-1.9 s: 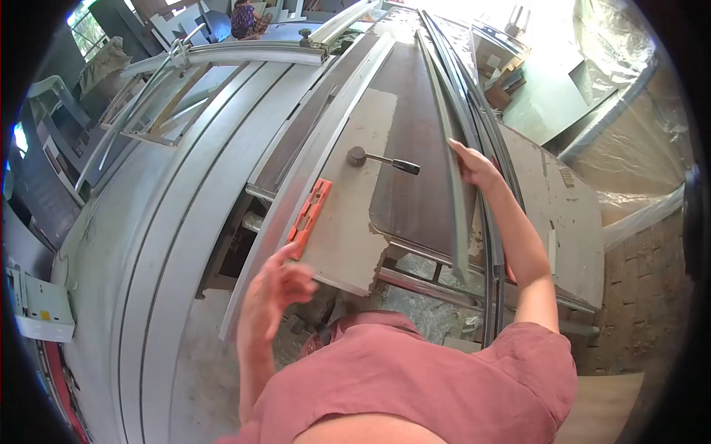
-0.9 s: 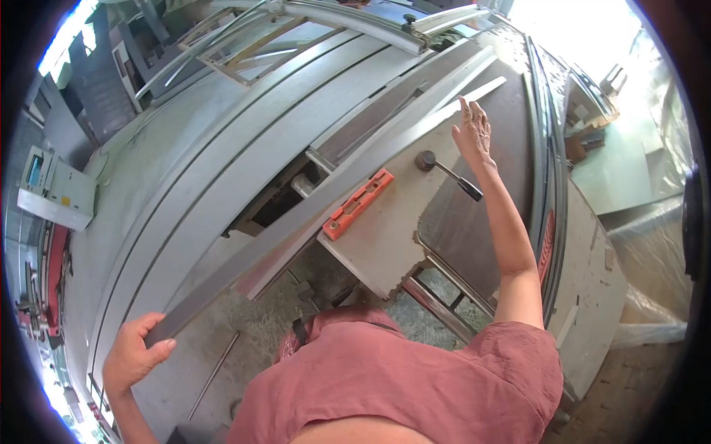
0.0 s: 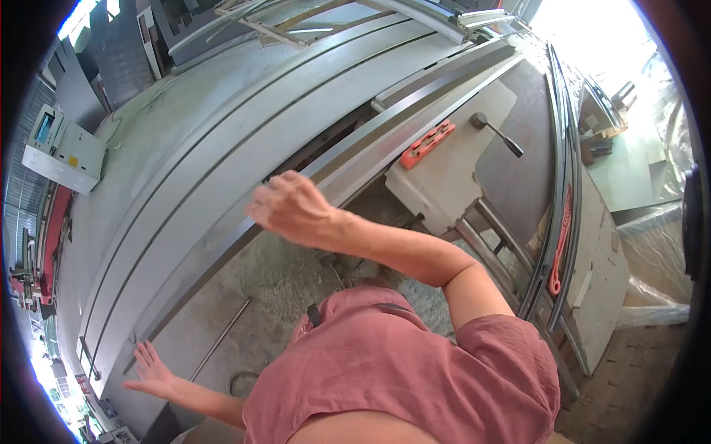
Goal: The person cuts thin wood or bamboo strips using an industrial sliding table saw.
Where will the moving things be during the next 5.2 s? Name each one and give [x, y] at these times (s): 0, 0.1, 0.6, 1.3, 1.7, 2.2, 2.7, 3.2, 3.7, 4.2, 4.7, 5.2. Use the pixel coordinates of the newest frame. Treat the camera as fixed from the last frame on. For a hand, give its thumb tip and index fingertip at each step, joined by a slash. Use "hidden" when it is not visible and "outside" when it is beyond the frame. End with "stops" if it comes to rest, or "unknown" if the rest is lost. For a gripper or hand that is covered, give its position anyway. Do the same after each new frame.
long grey strip with greenish edge: [313, 172] [285, 199] [243, 290] [248, 293] [252, 277] [251, 271] [275, 246] [322, 208] [341, 189] stops
left hand: [121, 382]/[136, 367] [129, 391]/[141, 379] [145, 438]/[134, 417] [132, 408]/[130, 397] [130, 389]/[128, 380] [132, 368]/[133, 365] [149, 344]/[151, 342] [185, 321]/[193, 313] [194, 309]/[200, 300] [200, 299]/[209, 292] [222, 285]/[239, 275] [226, 284]/[242, 275]
right hand: [269, 210]/[260, 206] [248, 235]/[243, 234] [203, 342]/[201, 340] [203, 343]/[200, 337] [204, 328]/[200, 319] [252, 259]/[252, 237] [305, 210]/[319, 203] [368, 153]/[386, 153] [382, 140]/[401, 143] [389, 134]/[407, 137] [410, 116]/[428, 119] [353, 168]/[353, 161]

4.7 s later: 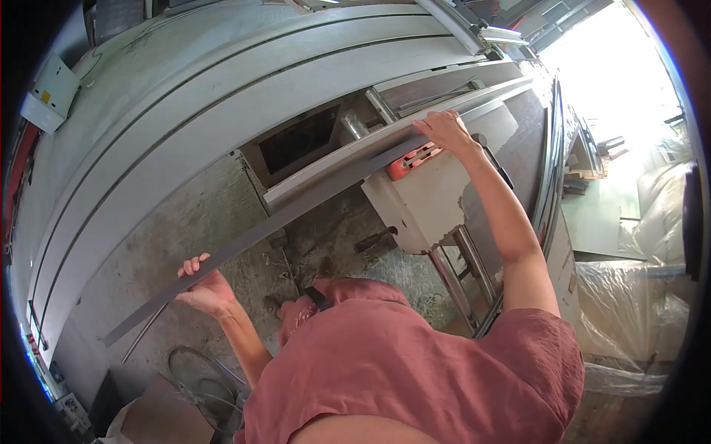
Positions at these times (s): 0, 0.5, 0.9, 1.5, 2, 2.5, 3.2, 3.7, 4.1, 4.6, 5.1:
long grey strip with greenish edge: [322, 193] [317, 197] [288, 217] [305, 207] [317, 199] [335, 187] [365, 173] [393, 155] [406, 147] [417, 139] [427, 136]
left hand: [166, 285]/[185, 275] [170, 285]/[188, 277] [174, 290]/[195, 270] [106, 364]/[114, 360] [96, 345]/[103, 333] [108, 330]/[116, 316] [154, 301]/[164, 285] [193, 277]/[202, 261] [226, 257]/[230, 242] [265, 235]/[261, 224] [285, 224]/[276, 216]
right hand: [412, 122]/[429, 130] [338, 174]/[339, 165] [320, 210]/[318, 190] [324, 204]/[324, 187] [328, 207]/[329, 188] [362, 162]/[373, 160] [426, 119]/[433, 127] [452, 110]/[455, 114] [466, 106]/[474, 112] [475, 107]/[478, 108] [481, 110]/[481, 100]

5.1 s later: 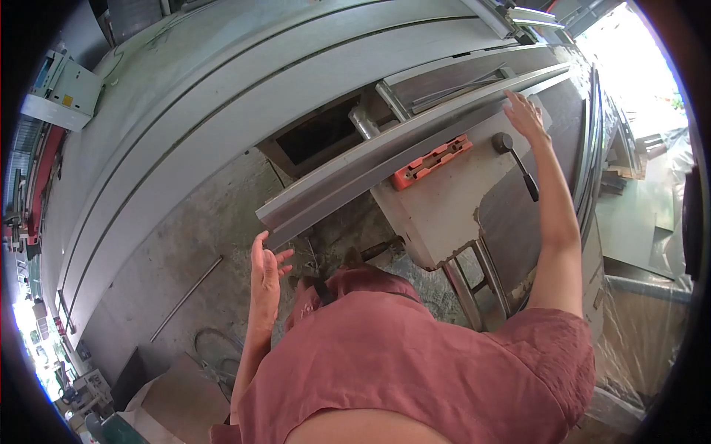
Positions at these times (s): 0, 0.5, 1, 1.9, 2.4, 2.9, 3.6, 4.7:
long grey strip with greenish edge: [433, 142] [434, 142] [447, 136] [475, 120] [491, 113] [509, 105] [516, 105] [540, 107]
left hand: [264, 250]/[267, 232] [282, 257]/[272, 231] [269, 272]/[265, 237] [307, 257]/[293, 229] [360, 223]/[341, 199] [402, 181]/[384, 173] [436, 157]/[410, 164] [439, 161]/[415, 157]
right hand: [506, 105]/[507, 93] [365, 212]/[358, 182] [362, 198]/[362, 180] [375, 167]/[400, 168] [425, 138]/[439, 143] [466, 131]/[469, 128] [485, 130]/[480, 119] [530, 123]/[524, 112]

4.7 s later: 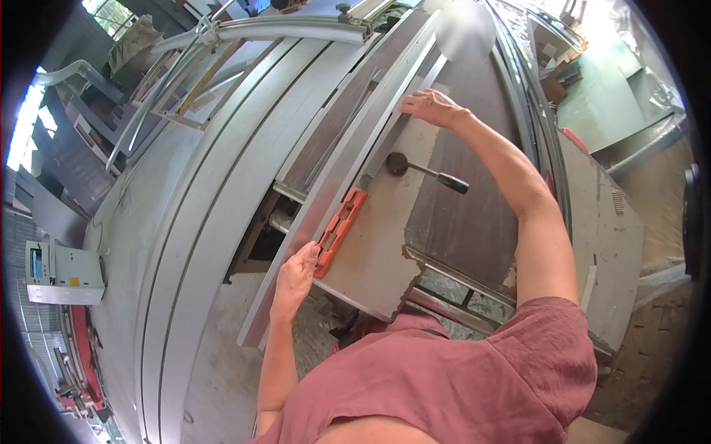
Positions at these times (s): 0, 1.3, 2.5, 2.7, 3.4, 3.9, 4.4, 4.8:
long grey strip with greenish edge: [420, 89] [512, 169] stops
shorter grey strip: hidden [541, 201] [510, 181] [406, 232] [282, 346] [234, 370] [248, 381] [251, 380]
left hand: [317, 248]/[312, 245] [292, 274]/[287, 233] [427, 204]/[436, 217] [382, 232]/[379, 244] [231, 428]/[227, 419] outside outside outside
right hand: [414, 117]/[401, 113] [537, 269]/[537, 258] [475, 257]/[440, 249] [325, 352]/[301, 340] [294, 346]/[274, 341] [217, 426]/[201, 426] [232, 431]/[219, 425] [230, 424]/[227, 414]

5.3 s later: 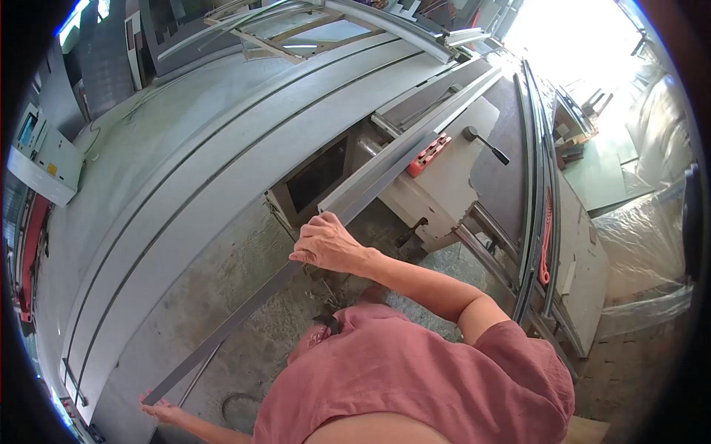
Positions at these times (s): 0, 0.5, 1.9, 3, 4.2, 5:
shorter grey strip: [311, 249] [352, 200] [434, 115] [481, 98] [490, 82] [486, 83]
left hand: [139, 407]/[140, 394] [157, 366]/[160, 354] [265, 277]/[261, 277] [328, 234]/[321, 239] [372, 189]/[355, 198] [396, 153]/[382, 168]
right hand: [293, 259]/[303, 253] [338, 199]/[355, 197] [434, 124]/[439, 128] [461, 110]/[460, 110] [470, 102]/[471, 97] [478, 96]/[478, 92]

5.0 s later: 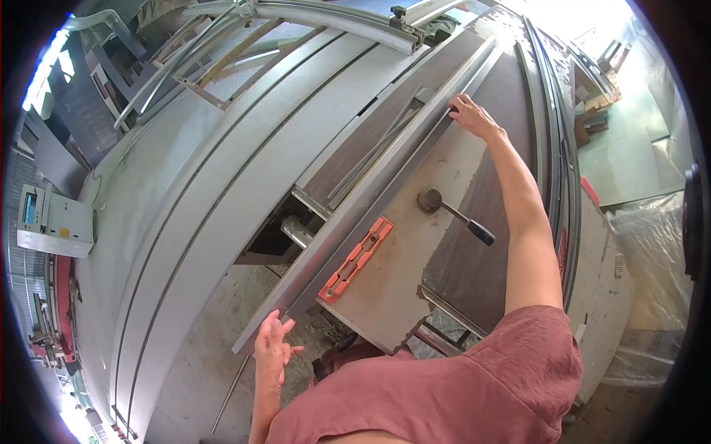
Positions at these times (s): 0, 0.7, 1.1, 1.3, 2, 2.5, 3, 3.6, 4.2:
shorter grey strip: [416, 161] [411, 163] [410, 166] [408, 160] [457, 113] [526, 131] [527, 181] [525, 193] [525, 193]
long thin dark strip: hidden hidden hidden hidden hidden [576, 212] [576, 212] [568, 240] [576, 218]
left hand: [272, 319]/[278, 312] [294, 280]/[302, 278] [327, 240]/[332, 250] [352, 209]/[346, 229] [433, 179]/[423, 183] [255, 311]/[277, 289] [255, 398]/[274, 369] [333, 423]/[347, 402] [452, 404]/[454, 386]
right hand: [451, 113]/[452, 105] [413, 155]/[416, 151] [409, 160]/[415, 153] [417, 149]/[421, 141] [436, 135]/[454, 119] [521, 198]/[529, 175] [500, 286]/[516, 267] [536, 396]/[548, 394] [541, 398]/[544, 393]

